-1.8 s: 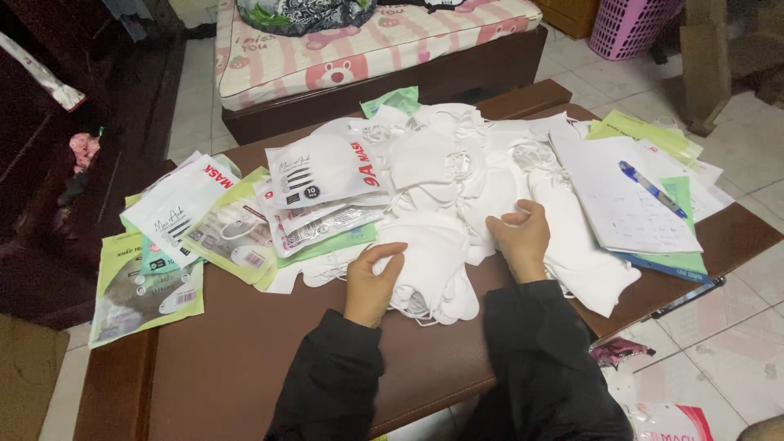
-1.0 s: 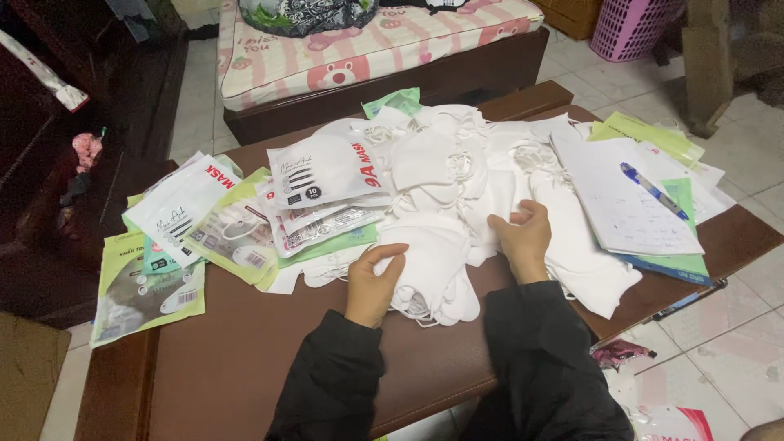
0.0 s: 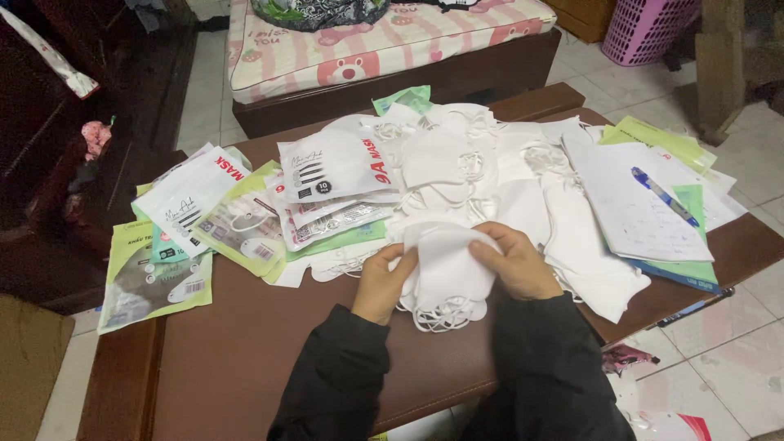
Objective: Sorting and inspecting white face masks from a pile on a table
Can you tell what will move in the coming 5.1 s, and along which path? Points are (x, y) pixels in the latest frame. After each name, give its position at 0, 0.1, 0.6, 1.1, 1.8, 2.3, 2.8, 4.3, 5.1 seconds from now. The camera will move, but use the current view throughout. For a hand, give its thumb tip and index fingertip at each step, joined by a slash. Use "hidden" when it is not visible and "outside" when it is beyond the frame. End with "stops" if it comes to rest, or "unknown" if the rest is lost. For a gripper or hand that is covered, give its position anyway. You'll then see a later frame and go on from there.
stack of white face masks: (441, 288) (438, 288) (436, 292) (438, 289) (439, 286) (436, 286) (431, 277) (398, 243) (404, 251)
white face mask: (451, 263) (450, 252) (453, 262) (448, 267) (441, 259) (444, 269) (431, 267) (396, 234) (405, 244)
white face mask: hidden hidden hidden hidden hidden hidden (518, 219) (490, 226) (490, 236)
left hand: (418, 250)/(421, 246) (412, 251)/(415, 245) (410, 248)/(414, 243) (405, 238)/(419, 237) (399, 243)/(408, 249) (399, 235)/(414, 246) (414, 251)/(400, 224) (383, 244)/(380, 233) (392, 250)/(393, 237)
right hand: (472, 243)/(467, 235) (484, 235)/(476, 227) (470, 241)/(465, 227) (460, 248)/(455, 225) (464, 246)/(459, 238) (457, 244)/(455, 227) (434, 263)/(440, 217) (495, 232)/(523, 195) (527, 209)/(519, 199)

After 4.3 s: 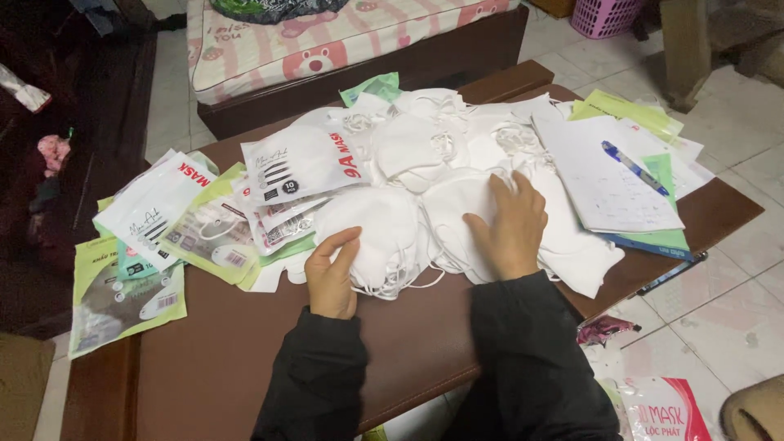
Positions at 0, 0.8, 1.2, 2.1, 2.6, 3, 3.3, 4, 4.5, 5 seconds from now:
stack of white face masks: (372, 238) (379, 245) (391, 266) (386, 257) (394, 269) (391, 261) (390, 260) (391, 259) (390, 257) (384, 253)
white face mask: (463, 213) (460, 224) (410, 255) (395, 248) hidden hidden hidden hidden hidden hidden
white face mask: hidden hidden (471, 205) (467, 214) (406, 258) (399, 252) (398, 249) (398, 250) (396, 248) (390, 246)
white face mask: hidden hidden hidden hidden (470, 204) (461, 227) (461, 228) (461, 231) (476, 215) (466, 248)
left hand: (357, 240)/(354, 229) (367, 245)/(367, 232) (375, 242)/(382, 238) (367, 234)/(367, 235) (385, 240)/(385, 242) (375, 235)/(374, 237) stops
right hand: (470, 219)/(494, 179) (497, 193)/(488, 184) (434, 218)/(432, 208) (506, 191)/(508, 187) (434, 222)/(436, 215) (478, 228)/(491, 201) (488, 217)/(485, 212) (468, 238)/(477, 217) (524, 187)/(534, 191) (493, 201)/(501, 202)

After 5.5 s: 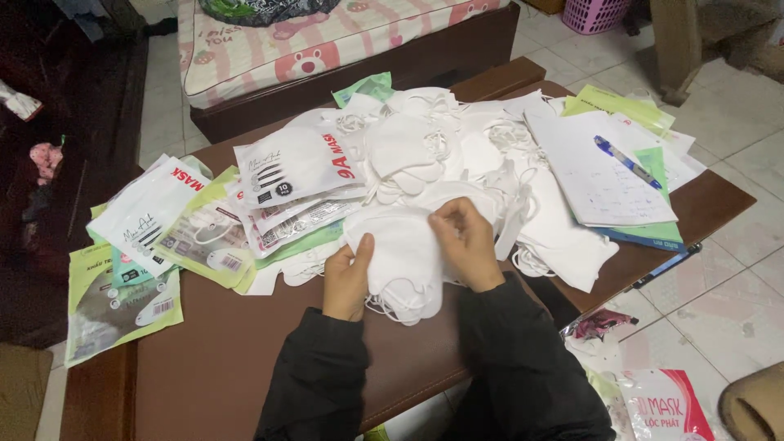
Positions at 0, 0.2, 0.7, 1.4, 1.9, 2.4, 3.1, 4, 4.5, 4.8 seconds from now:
stack of white face masks: (392, 269) (386, 262) (389, 268) (394, 262) (394, 264) (400, 269) (383, 257) (384, 267) (348, 243) (359, 244)
white face mask: hidden (448, 220) (398, 258) (402, 257) hidden hidden hidden hidden hidden hidden
white face mask: hidden hidden hidden (477, 192) (399, 252) (402, 260) (385, 248) hidden hidden hidden
white face mask: hidden hidden hidden hidden (472, 205) (472, 205) (451, 223) (388, 249) (349, 234) (362, 236)
white face mask: hidden hidden hidden hidden hidden hidden hidden hidden (398, 243) (444, 201)
left hand: (369, 231)/(378, 240) (358, 225)/(371, 237) (376, 234)/(381, 237) (387, 244)/(380, 238) (362, 230)/(374, 224) (396, 252)/(399, 239) (365, 242)/(362, 230) (358, 242)/(353, 236) (319, 229)/(313, 221) (340, 239)/(295, 213)
right hand: (432, 217)/(440, 215) (492, 189)/(497, 190) (426, 217)/(431, 214) (504, 185)/(510, 184) (424, 222)/(433, 216) (423, 221)/(429, 210) (468, 228)/(472, 214) (429, 216)/(429, 208) (382, 269)/(397, 220) (452, 222)/(470, 180)

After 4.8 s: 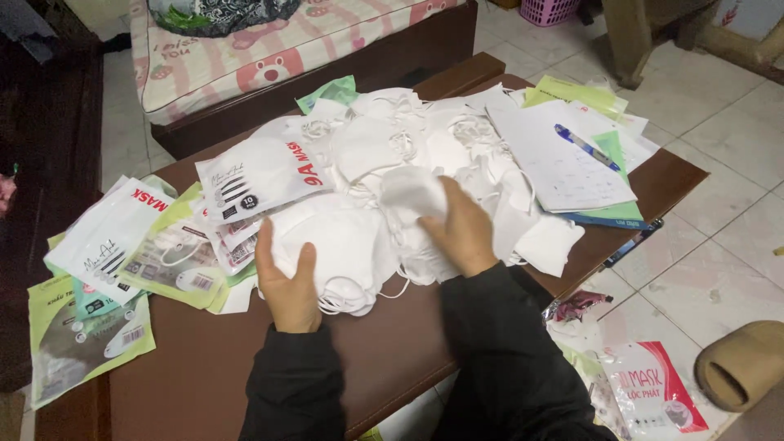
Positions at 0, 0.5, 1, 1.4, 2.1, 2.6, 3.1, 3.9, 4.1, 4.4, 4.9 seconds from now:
stack of white face masks: (331, 250) (355, 257) (362, 273) (358, 265) (368, 274) (373, 271) (364, 271) (372, 270) (365, 267) (365, 267) (367, 276)
white face mask: (331, 243) (357, 250) hidden hidden hidden hidden hidden hidden hidden hidden hidden
white face mask: (413, 200) (430, 199) (365, 264) (360, 255) hidden hidden hidden hidden hidden hidden hidden
white face mask: hidden hidden (433, 200) (426, 203) (371, 247) (372, 242) (348, 235) hidden hidden hidden hidden
white face mask: hidden hidden hidden hidden (432, 193) (427, 202) (425, 209) (369, 246) (364, 246) (364, 245) hidden
white face mask: hidden hidden hidden hidden hidden hidden hidden (431, 196) (423, 207) (425, 210) (379, 237)
left hand: (311, 247)/(262, 224) (339, 252)/(338, 236) (355, 246)/(353, 241) (345, 236)/(344, 240) (326, 222)/(350, 225) (353, 247)/(349, 240) (332, 238)/(328, 231) (357, 246)/(347, 232) (350, 250)/(295, 220) (347, 256)/(352, 243) (349, 245)/(345, 232)
right hand: (423, 220)/(437, 177) (455, 202)/(466, 194) (369, 268)/(375, 239) (440, 220)/(457, 185) (380, 257)/(390, 222) (438, 206)/(458, 172) (448, 196)/(448, 186) (390, 225)/(397, 206) (439, 206)/(456, 178) (448, 203)/(454, 194) (407, 215)/(407, 208)

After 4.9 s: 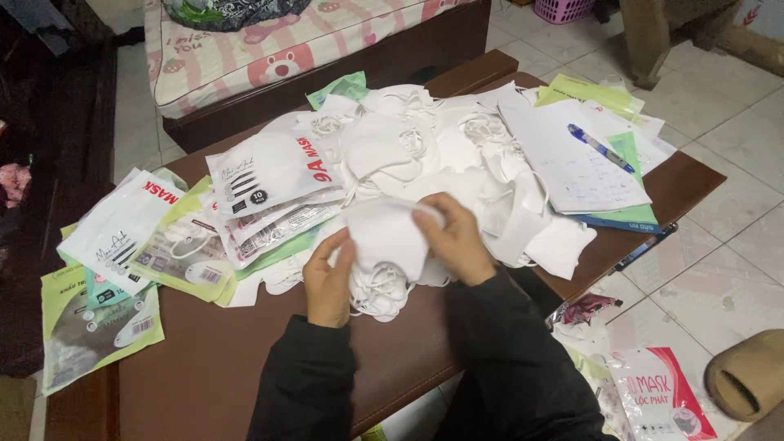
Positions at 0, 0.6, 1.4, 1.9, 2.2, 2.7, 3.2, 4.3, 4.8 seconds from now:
white face mask: (387, 235) (376, 243) (375, 242) (366, 238) hidden hidden hidden hidden hidden
white face mask: hidden (439, 207) (438, 208) (462, 176) (394, 235) (379, 234) (376, 238) hidden hidden
white face mask: hidden hidden hidden hidden hidden (442, 214) (434, 208) (378, 238) (373, 240)
white face mask: hidden hidden hidden hidden hidden hidden hidden (440, 214) (446, 186)
left hand: (357, 243)/(353, 230) (356, 248)/(355, 235) (352, 248)/(351, 236) (344, 245)/(342, 233) (351, 238)/(355, 229) (337, 244)/(334, 238) (340, 247)/(342, 233) (340, 245)/(330, 226) (338, 245)/(336, 230)
right hand: (416, 214)/(416, 207) (446, 219)/(458, 190) (451, 211)/(467, 177) (464, 184)/(479, 179) (408, 218)/(419, 211) (452, 201)/(474, 172) (462, 187)/(469, 186) (446, 215)/(458, 184) (486, 177)/(487, 172)

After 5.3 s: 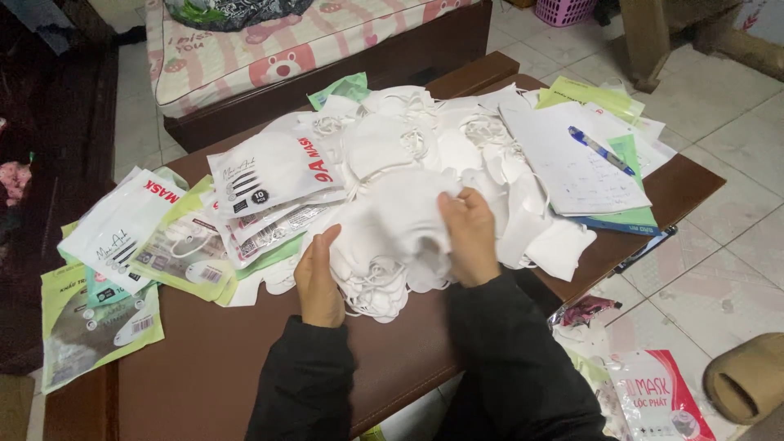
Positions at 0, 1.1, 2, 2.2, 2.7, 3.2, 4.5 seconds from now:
stack of white face masks: (370, 267) (297, 232) (371, 256) (372, 258) (370, 255) (372, 255) (377, 265)
white face mask: (404, 223) (295, 224) (372, 248) (373, 249) (371, 247) (370, 246) hidden
white face mask: hidden (367, 232) (443, 196) (443, 198) (440, 196) (432, 200) (379, 254)
left hand: (317, 236)/(332, 226) (268, 237)/(260, 232) (340, 248)/(338, 234) (343, 249)/(343, 235) (340, 250)/(341, 235) (340, 242)/(343, 234) (356, 239)/(358, 244)
right hand: (444, 195)/(448, 197) (394, 258)/(374, 222) (447, 210)/(468, 176) (451, 211)/(454, 194) (443, 202)/(458, 182) (456, 174)/(463, 166) (470, 181)/(478, 163)

